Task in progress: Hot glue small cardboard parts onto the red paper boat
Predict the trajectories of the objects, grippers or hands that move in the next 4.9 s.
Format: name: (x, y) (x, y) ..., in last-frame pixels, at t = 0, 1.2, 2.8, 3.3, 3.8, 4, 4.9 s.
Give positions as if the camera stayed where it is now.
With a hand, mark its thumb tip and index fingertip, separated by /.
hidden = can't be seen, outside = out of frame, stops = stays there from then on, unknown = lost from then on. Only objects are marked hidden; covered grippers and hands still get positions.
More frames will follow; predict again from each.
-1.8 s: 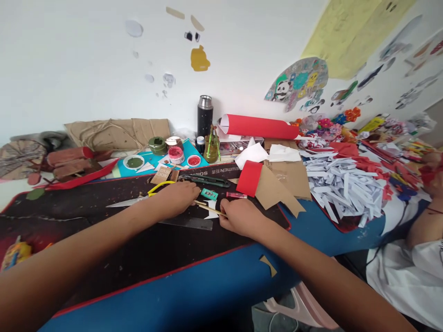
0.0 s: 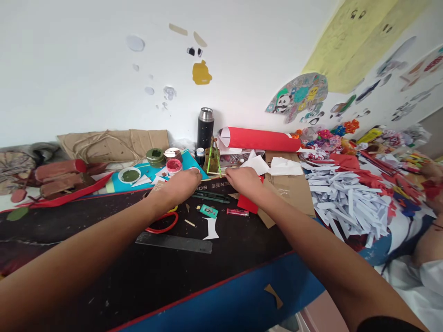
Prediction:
long wooden skewer: (216, 177) (227, 178) stops
short wooden stick piece: (190, 223) (207, 235) (223, 213) (203, 229) (178, 250) (172, 250) (175, 234)
left hand: (200, 179)/(199, 183) (192, 193)/(193, 195) outside unknown
right hand: (227, 175)/(229, 176) (217, 235)/(211, 237) (227, 217)/(223, 219) (199, 236)/(198, 237) (171, 257)/(171, 261) (163, 258)/(161, 262) (167, 239)/(165, 241)

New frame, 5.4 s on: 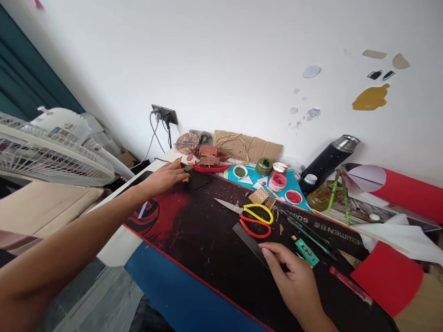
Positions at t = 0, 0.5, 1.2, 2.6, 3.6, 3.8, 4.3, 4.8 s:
red paper boat: (210, 160) (210, 160) (211, 160) (211, 145) stops
left hand: (181, 178)/(191, 179) (183, 178)/(191, 177) (202, 166)/(208, 156) (203, 144)/(208, 131) (203, 146)/(210, 133) (205, 146)/(209, 133) (204, 147)/(208, 130) (230, 166)/(232, 158)

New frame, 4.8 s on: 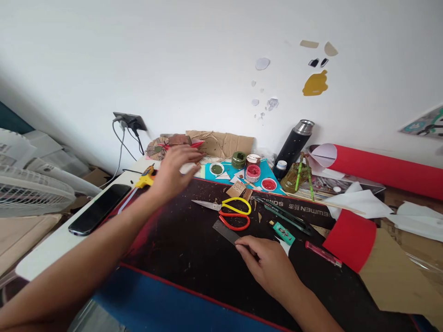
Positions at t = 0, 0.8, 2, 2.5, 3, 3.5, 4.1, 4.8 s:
scissors with yellow and red handles: (227, 211) (227, 211) (227, 211) (227, 211) (228, 211) (227, 194) (235, 223) (244, 237)
short wooden stick piece: (236, 242) (251, 229) (260, 221) (258, 223) (259, 223) (250, 224) hidden hidden
left hand: (199, 164)/(201, 156) (221, 197)/(217, 201) (196, 178)/(195, 182) (212, 207)/(216, 205) (214, 206)/(216, 207) (209, 190)/(216, 191) (214, 206)/(223, 213) (220, 218)/(232, 222)
right hand: (238, 245)/(234, 248) (254, 231)/(248, 231) (264, 225)/(258, 224) (260, 225)/(255, 226) (263, 225)/(257, 225) (252, 227)/(247, 228) (257, 227)/(250, 225) (248, 250)/(256, 257)

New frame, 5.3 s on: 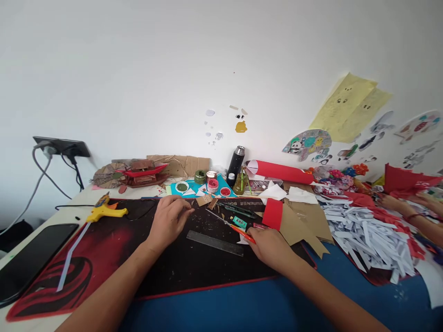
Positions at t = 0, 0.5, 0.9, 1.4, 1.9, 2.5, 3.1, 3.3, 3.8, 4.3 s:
scissors with yellow and red handles: (234, 228) (241, 240) (240, 241) (241, 244) (233, 245) (245, 249) (236, 239) (259, 249) stops
short wooden stick piece: hidden hidden hidden hidden hidden hidden hidden hidden (207, 231) (217, 230)
left hand: (191, 207)/(190, 210) (202, 238)/(202, 229) (200, 238)/(198, 235) (201, 237)/(198, 235) (202, 237)/(198, 234) (202, 237)/(197, 234) (200, 240)/(198, 235) stops
right hand: (248, 238)/(252, 239) (255, 255)/(257, 248) (254, 261)/(256, 250) (255, 269)/(256, 253) (238, 264)/(241, 249) (254, 257)/(259, 254) (231, 251)/(230, 247) (218, 244)/(217, 242) (208, 230)/(207, 234) (219, 229)/(217, 233)

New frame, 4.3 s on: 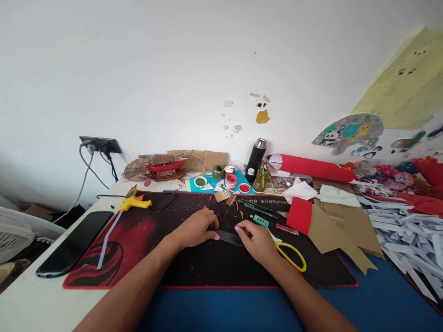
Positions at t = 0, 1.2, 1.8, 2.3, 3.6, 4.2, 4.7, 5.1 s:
short wooden stick piece: (236, 228) (236, 228) (235, 231) (236, 232) (251, 222) (252, 217) (249, 221) (246, 224)
small brown cardboard piece: (221, 196) (221, 196) (223, 191) (231, 198) (252, 223) (252, 221) (248, 224) (247, 232)
left hand: (218, 237)/(216, 230) (218, 194)/(218, 188) (224, 196)/(223, 189) (229, 206)/(233, 198) (252, 223)/(241, 226) (252, 219)/(242, 223) (247, 221)/(240, 219) (244, 234)/(240, 238)
right hand: (238, 227)/(236, 231) (237, 229)/(235, 231) (236, 231)/(234, 232) (237, 232)/(235, 233) (252, 219)/(249, 225) (254, 216)/(249, 224) (249, 221)/(247, 228) (247, 223)/(245, 229)

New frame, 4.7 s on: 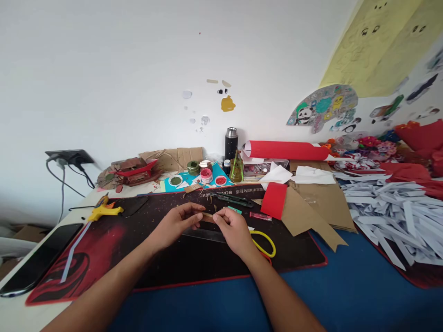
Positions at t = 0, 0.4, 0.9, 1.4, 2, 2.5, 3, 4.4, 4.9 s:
short wooden stick piece: (215, 214) (212, 218) (216, 213) (215, 215) (214, 216) (210, 221) (208, 224) stops
small brown cardboard piece: (208, 218) (208, 226) (209, 217) (209, 222) (211, 223) (207, 215) (204, 219) (203, 191) (203, 193)
left hand: (206, 215)/(205, 214) (207, 229)/(206, 232) (212, 222)/(206, 226) (209, 216)/(205, 225) (213, 219)/(207, 226) (208, 213)/(202, 220) (204, 208)/(198, 218) (201, 189)/(204, 185) (204, 193)/(203, 193)
right hand: (214, 215)/(214, 222) (212, 217)/(212, 222) (213, 211)/(214, 217) (212, 214)/(213, 221) (212, 214)/(214, 222) (208, 221)/(209, 228) (208, 223)/(208, 231) stops

